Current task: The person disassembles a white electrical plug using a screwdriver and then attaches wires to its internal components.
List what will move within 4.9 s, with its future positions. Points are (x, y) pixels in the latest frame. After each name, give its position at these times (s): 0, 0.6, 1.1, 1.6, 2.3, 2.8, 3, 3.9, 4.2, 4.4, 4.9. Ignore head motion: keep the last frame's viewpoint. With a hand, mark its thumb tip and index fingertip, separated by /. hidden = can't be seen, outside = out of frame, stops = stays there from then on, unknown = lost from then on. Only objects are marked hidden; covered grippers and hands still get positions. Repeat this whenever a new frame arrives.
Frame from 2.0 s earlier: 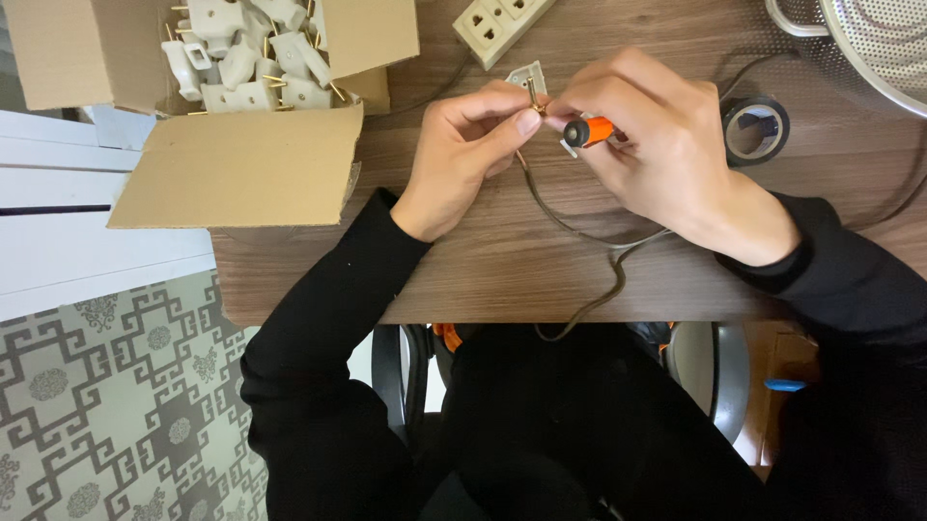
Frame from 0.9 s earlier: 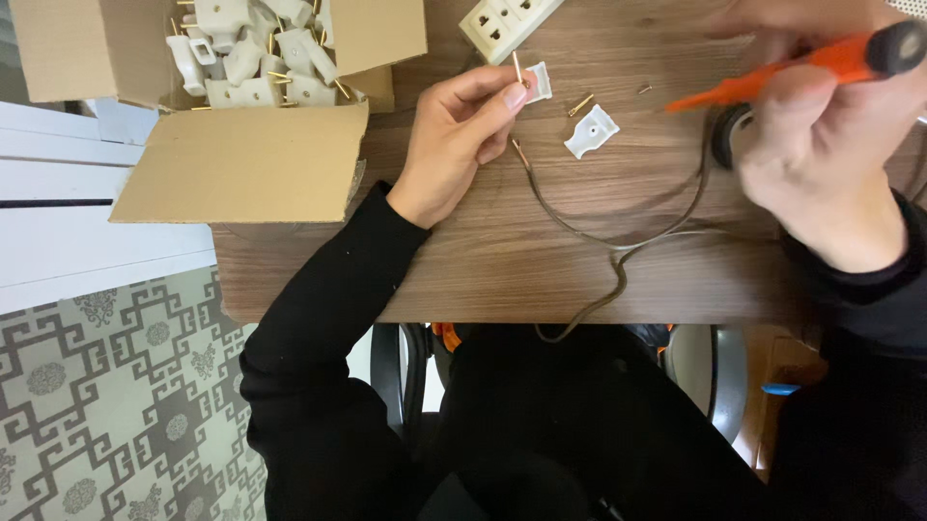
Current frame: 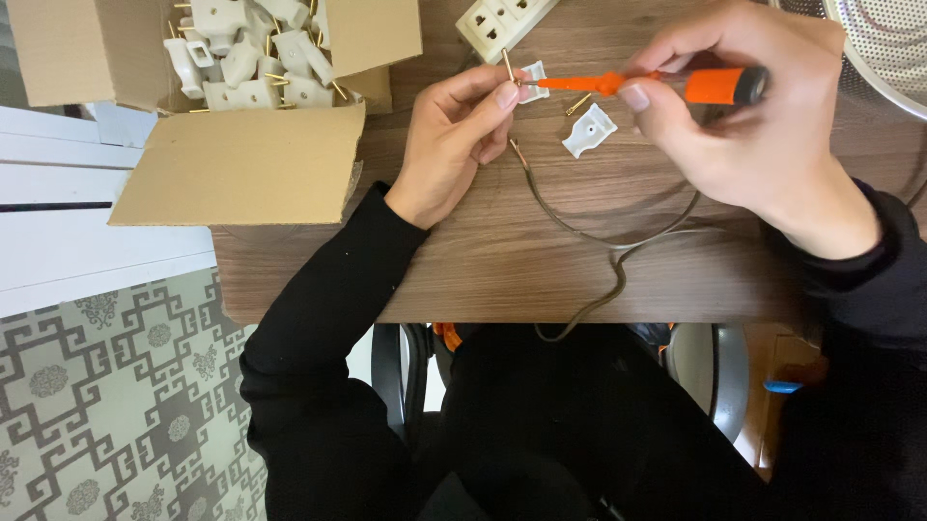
orange screwdriver: (645, 84) (631, 79) (621, 71) (622, 58) stops
left hand: (513, 91)/(534, 79) (509, 86)/(526, 83) (509, 90)/(517, 85) (499, 80)/(512, 70) (502, 85)/(513, 78) (494, 82)/(507, 70) (500, 85)/(509, 76) stops
right hand: (622, 70)/(644, 70) (625, 78)/(653, 70) (620, 82)/(638, 65) (630, 76)/(627, 53) (626, 64)/(647, 45) (624, 56)/(646, 45) (629, 57)/(654, 44) (638, 51)/(665, 32) (645, 45)/(670, 22) (643, 32)/(672, 47) (640, 47)/(667, 33)

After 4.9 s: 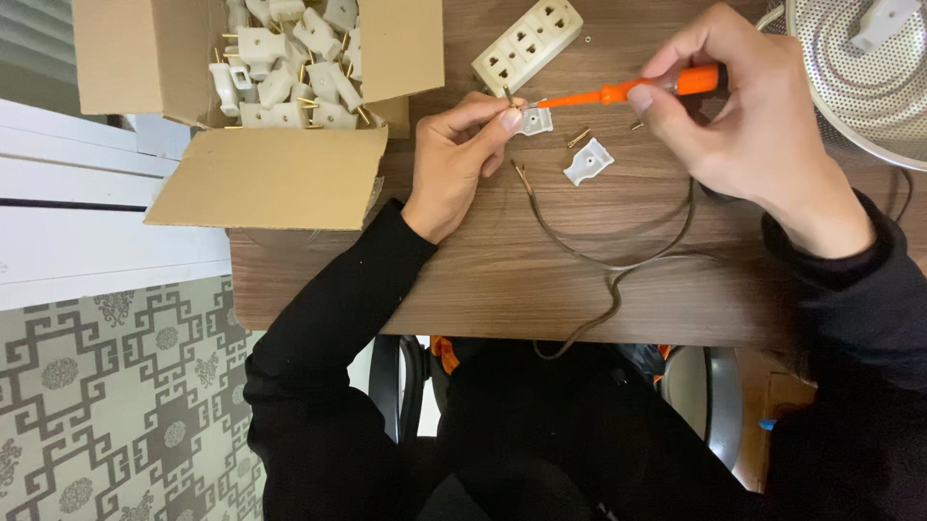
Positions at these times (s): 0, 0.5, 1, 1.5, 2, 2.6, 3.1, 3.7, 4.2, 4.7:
orange screwdriver: (627, 91) (626, 91) (649, 86) (639, 108) (624, 109) (621, 111) (619, 115) stops
brass plug pin: (510, 97) (512, 95) (530, 106) (533, 133) (536, 158) stops
left hand: (515, 115)/(522, 106) (515, 117)/(524, 104) (526, 124)/(531, 113) (528, 145)/(534, 140) (565, 142)/(556, 134) (569, 137)/(560, 142) stops
right hand: (638, 86)/(662, 75) (635, 78)/(658, 79) (650, 73)/(678, 57) (619, 109)/(645, 98) (612, 100)/(641, 96) (602, 103)/(631, 101) (594, 106)/(631, 102) (593, 103)/(636, 107) (590, 105)/(642, 111) (602, 119)/(628, 107)

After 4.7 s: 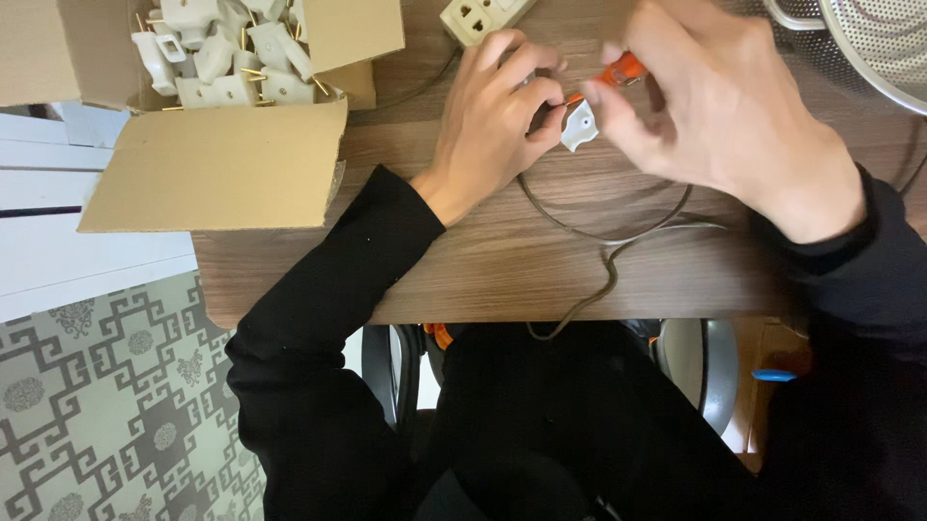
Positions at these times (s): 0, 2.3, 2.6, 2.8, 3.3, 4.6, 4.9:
orange screwdriver: (608, 77) (697, 10) (683, 48) (676, 67) (675, 67) (643, 78) (647, 77)
brass plug pin: (569, 101) (578, 103) (578, 103) (568, 106) hidden hidden (549, 85)
white plug casing half: (521, 80) (521, 80) (521, 80) (516, 77) (519, 86) (533, 105) (533, 104)
left hand: (555, 99)/(547, 106) (558, 108)/(551, 94) (490, 80)/(496, 76) (506, 82)/(503, 62) (512, 87)/(513, 79) (528, 119)/(536, 86) (529, 116)/(535, 87)
right hand: (594, 78)/(624, 63) outside/(846, 50) (627, 57)/(615, 62) (570, 100)/(579, 89) (584, 85)/(589, 82) (574, 93)/(560, 93) (589, 92)/(554, 85)

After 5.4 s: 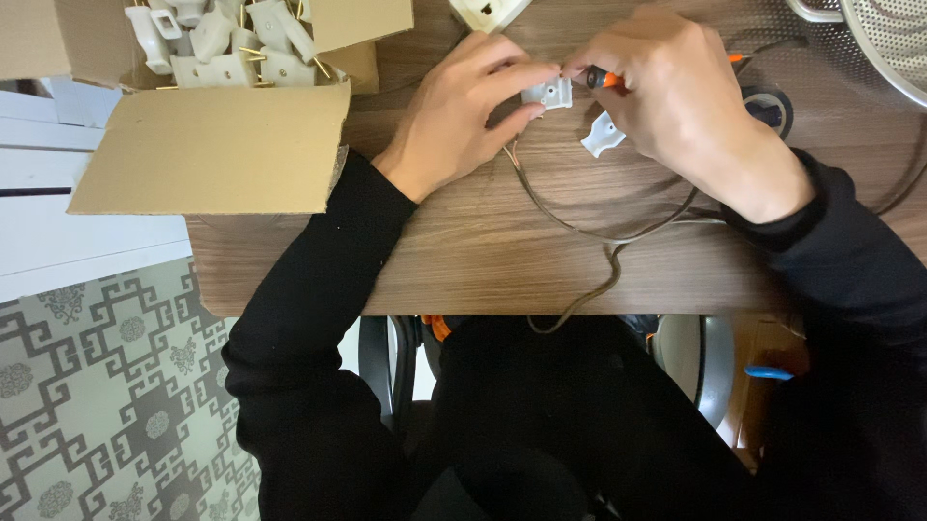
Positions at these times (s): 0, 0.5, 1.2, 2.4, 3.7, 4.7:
orange screwdriver: (666, 68) (677, 75) (682, 58) (682, 59) (663, 92) (684, 60)
brass plug pin: (531, 117) (531, 117) (531, 117) (531, 117) (531, 117) (563, 68)
brass plug pin: (568, 71) (558, 73) (570, 72) (571, 72) (562, 51) (561, 61)
left hand: (540, 105)/(552, 74) (542, 101)/(554, 87) (541, 104)/(560, 71) (544, 100)/(566, 74) (525, 91)/(544, 61) (526, 95)/(551, 66)
right hand: (609, 83)/(575, 67) (604, 97)/(569, 76) (615, 74)/(586, 65) (612, 59)/(590, 71) (562, 116)/(561, 107) (601, 75)/(597, 79)

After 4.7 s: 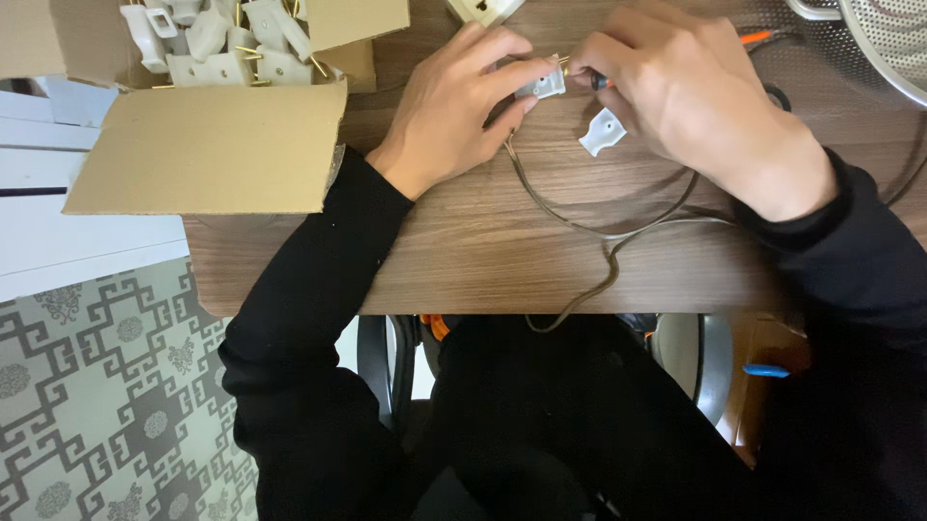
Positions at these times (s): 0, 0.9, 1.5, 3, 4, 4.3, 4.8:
orange screwdriver: (684, 58) (681, 67) (687, 59) (689, 85) (690, 64) stops
brass plug pin: (562, 67) (557, 81) (559, 80) hidden (551, 87) (548, 90) hidden
brass plug pin: (561, 59) (566, 63) (564, 63) (566, 77) (540, 84) (545, 87) hidden
white plug casing half: (543, 81) (541, 86) (545, 86) (549, 114) (565, 108) (567, 106) (564, 98)
left hand: (525, 93)/(550, 64) (521, 90)/(545, 68) (523, 91)/(544, 72) (535, 111)/(543, 94) (545, 109)/(547, 111) stops
right hand: (600, 74)/(597, 78) (592, 83)/(577, 87) (600, 75)/(569, 85) (583, 95)/(572, 99) (593, 84)/(558, 92) (605, 89)/(558, 87) (612, 91)/(569, 93)

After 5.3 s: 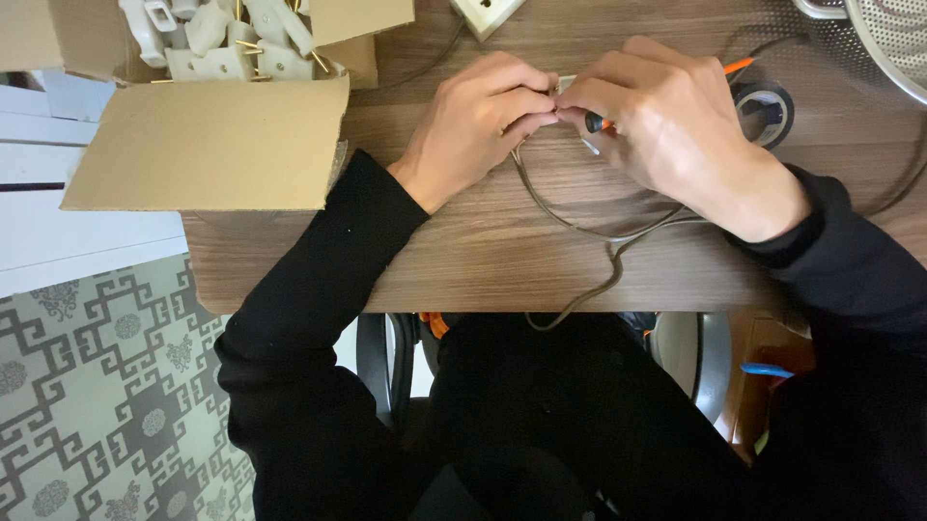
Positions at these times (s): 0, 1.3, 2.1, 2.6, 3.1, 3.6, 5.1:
orange screwdriver: (676, 90) (669, 90) (675, 74) (671, 81) (666, 86) (665, 82) (727, 56)
white plug casing half: (566, 88) (565, 95) (571, 100) (568, 101) (565, 103) (569, 98) (588, 90)
left hand: (556, 110)/(549, 110) (547, 103)/(545, 105) (538, 101)/(534, 118) (550, 107)/(544, 116) (553, 110)/(545, 117) (551, 105)/(551, 110) (542, 95)/(553, 109)
right hand: (587, 109)/(572, 106) (584, 110)/(568, 104) (570, 77)/(580, 78) (571, 86)/(569, 82) (569, 83)/(573, 80) (576, 82)/(572, 76) (665, 41)/(682, 37)

